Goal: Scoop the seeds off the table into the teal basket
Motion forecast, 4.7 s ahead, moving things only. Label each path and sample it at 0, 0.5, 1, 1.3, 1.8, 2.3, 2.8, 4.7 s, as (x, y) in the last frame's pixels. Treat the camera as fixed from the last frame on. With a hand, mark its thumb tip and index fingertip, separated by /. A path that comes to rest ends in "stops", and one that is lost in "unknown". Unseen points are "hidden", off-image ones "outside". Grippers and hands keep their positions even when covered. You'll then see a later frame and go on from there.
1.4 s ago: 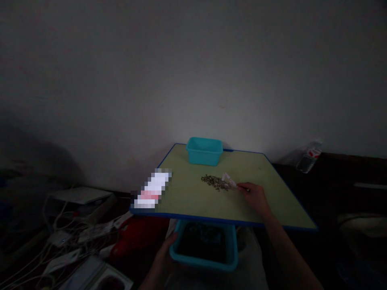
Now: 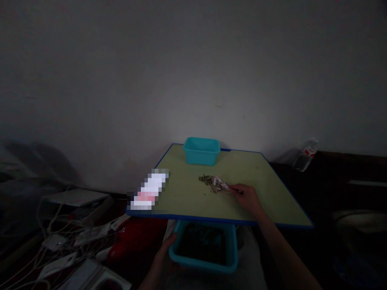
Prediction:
right hand: (232, 189)/(227, 188) (233, 190)/(228, 189) (238, 192)/(233, 192) (240, 191)/(235, 191) (238, 191)/(233, 191) stops

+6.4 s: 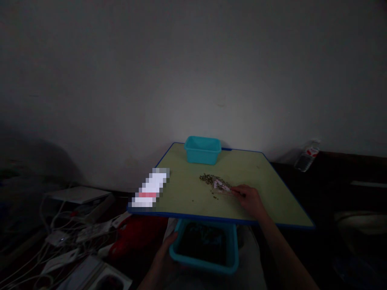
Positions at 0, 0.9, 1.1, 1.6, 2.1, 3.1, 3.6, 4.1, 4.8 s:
right hand: (234, 191)/(229, 190) (236, 191)/(232, 191) (236, 192)/(232, 192) (235, 192)/(230, 193) (235, 191)/(230, 190) (234, 192)/(230, 191) (234, 194)/(230, 193) (230, 202)/(226, 203) (228, 210)/(224, 211)

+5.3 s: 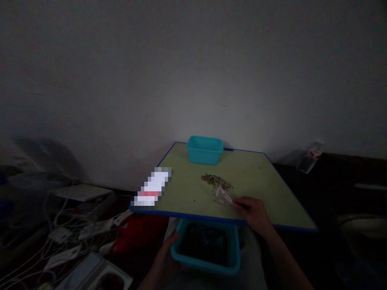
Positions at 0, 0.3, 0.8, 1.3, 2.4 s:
right hand: (235, 204)/(231, 204) (236, 201)/(231, 200) (235, 196)/(231, 194) (232, 194)/(227, 193) (232, 196)/(227, 195)

